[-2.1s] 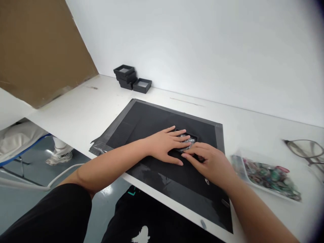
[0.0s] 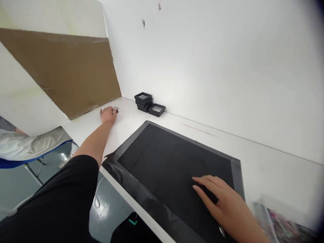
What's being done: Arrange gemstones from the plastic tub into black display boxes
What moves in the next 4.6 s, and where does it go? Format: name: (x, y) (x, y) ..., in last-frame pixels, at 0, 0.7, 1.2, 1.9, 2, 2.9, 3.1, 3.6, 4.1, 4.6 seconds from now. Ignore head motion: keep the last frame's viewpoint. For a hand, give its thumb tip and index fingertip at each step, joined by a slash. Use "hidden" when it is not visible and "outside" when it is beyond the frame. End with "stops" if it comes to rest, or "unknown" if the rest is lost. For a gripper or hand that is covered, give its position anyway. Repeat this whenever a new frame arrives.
black display box with clear window: (157, 109) (157, 109) (234, 160) (232, 211) (227, 208) (224, 202) (215, 193) (195, 167) stops
left hand: (117, 111)/(114, 109) (159, 114)/(158, 109) (229, 171)/(229, 161) outside/(270, 193) outside/(263, 196) (212, 240)/(239, 172) (212, 207)/(227, 153) (191, 149)/(198, 135) (193, 146)/(186, 135) (196, 160)/(190, 146)
right hand: (196, 187)/(192, 180) (198, 184)/(193, 179) (229, 173)/(223, 168) (237, 209)/(234, 215) (232, 207)/(228, 210) (243, 213)/(244, 224) (239, 206)/(234, 221) (199, 187)/(206, 197) (193, 184)/(198, 180) (196, 188)/(210, 195)

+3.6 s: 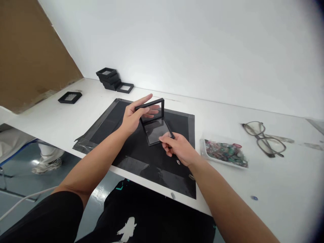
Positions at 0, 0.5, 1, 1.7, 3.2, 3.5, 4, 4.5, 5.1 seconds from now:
gray gemstone with white heart: hidden hidden hidden hidden (189, 148) (187, 150) (187, 149) (178, 144) (170, 147)
left hand: (149, 108)/(154, 96) (155, 109)/(150, 103) (160, 122)/(156, 112) (166, 129)/(174, 128) (190, 156)/(199, 136) (190, 158)/(193, 146) (189, 161)/(197, 144) (182, 154)/(189, 142) (164, 154)/(190, 152)
right hand: (158, 137)/(165, 143) (158, 139)/(163, 136) (160, 140)/(171, 143) (206, 148)/(208, 148) (191, 153)/(193, 153) (187, 154)/(189, 156) (194, 153)/(189, 154) (205, 150)/(194, 150) (207, 148)/(196, 146)

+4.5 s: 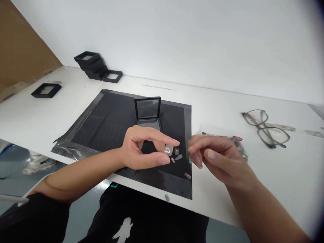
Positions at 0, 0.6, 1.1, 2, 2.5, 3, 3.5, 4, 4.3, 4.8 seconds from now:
gray gemstone with white heart: (168, 150) (150, 165) (154, 135) hidden hidden (147, 121) (148, 123) hidden hidden hidden
left hand: (173, 161)/(183, 145) (145, 173)/(184, 170) (154, 144)/(161, 134) (143, 127)/(143, 124) (142, 126)/(142, 129) (142, 130)/(140, 128) (148, 127)/(149, 122) (147, 128)/(144, 127) (144, 128)/(143, 126) (146, 122)/(147, 121)
right hand: (203, 152)/(190, 152) (206, 149)/(192, 147) (202, 147)/(190, 146) (199, 144)/(192, 147) (201, 143)/(193, 146) (198, 143)/(190, 147) (197, 143)/(189, 146) (194, 139)/(194, 146) (184, 147)/(183, 143) (178, 152)/(176, 152)

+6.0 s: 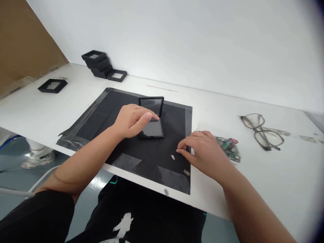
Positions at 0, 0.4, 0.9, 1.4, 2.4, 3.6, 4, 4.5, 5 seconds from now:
gray gemstone with square ornament: (180, 150) (182, 152) (181, 152) (181, 146) (159, 125) (172, 140) (182, 148) (177, 154) (174, 147)
left hand: (151, 113)/(158, 119) (154, 116)/(159, 121) (157, 119)/(160, 125) (177, 153)/(177, 142) (158, 125)/(157, 127) (170, 142)/(165, 138) (179, 152)/(178, 146) (177, 156)/(164, 156) (174, 151)/(166, 150)
right hand: (180, 148)/(179, 151) (185, 138)/(180, 130) (184, 152)/(186, 155) (183, 145)/(181, 148) (184, 144)/(181, 143) (179, 150)/(174, 142) (184, 156)/(183, 147) (179, 155)/(178, 150) (177, 151)/(172, 141)

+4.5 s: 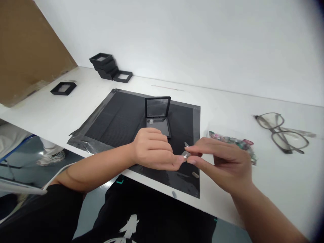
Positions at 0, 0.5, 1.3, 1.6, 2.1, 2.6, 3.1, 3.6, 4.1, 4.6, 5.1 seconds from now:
gray gemstone with square ornament: (186, 155) (183, 148) (178, 124) (157, 122) hidden hidden hidden hidden hidden (154, 120) (154, 120)
left hand: (185, 158)/(172, 157) (183, 152)/(173, 152) (144, 98)/(148, 99) (124, 81)/(129, 80) (151, 103)/(153, 103) (154, 107)/(156, 108) (154, 110)/(155, 113) (142, 107)/(157, 117) (240, 146)/(242, 146) (252, 147)/(248, 144) (255, 151)/(250, 150)
right hand: (188, 156)/(187, 152) (185, 152)/(180, 142) (178, 129)/(174, 123) (157, 123)/(159, 121) (152, 129)/(156, 119) (150, 134)/(156, 122) (144, 136)/(153, 123) (206, 129)/(198, 110) (281, 134)/(274, 137) (312, 133)/(290, 141) (321, 133)/(299, 141)

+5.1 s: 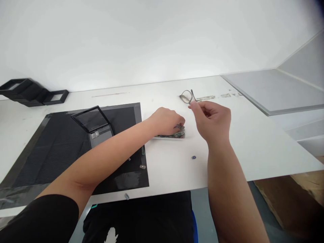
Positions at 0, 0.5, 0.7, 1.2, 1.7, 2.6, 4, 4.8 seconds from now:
pale gray gemstone: hidden hidden hidden (180, 115) (178, 116) (176, 114) (84, 189) hidden
left hand: (178, 128)/(177, 127) (176, 125)/(171, 127) (179, 123)/(170, 128) (176, 120)/(170, 125) (178, 122)/(169, 128) (177, 115)/(168, 125) (82, 188)/(82, 185) (94, 167)/(95, 168)
right hand: (192, 103)/(189, 111) (197, 102)/(192, 109) (193, 104)/(190, 110) (188, 106)/(186, 112) (179, 115)/(179, 118) (179, 114)/(177, 115) unknown

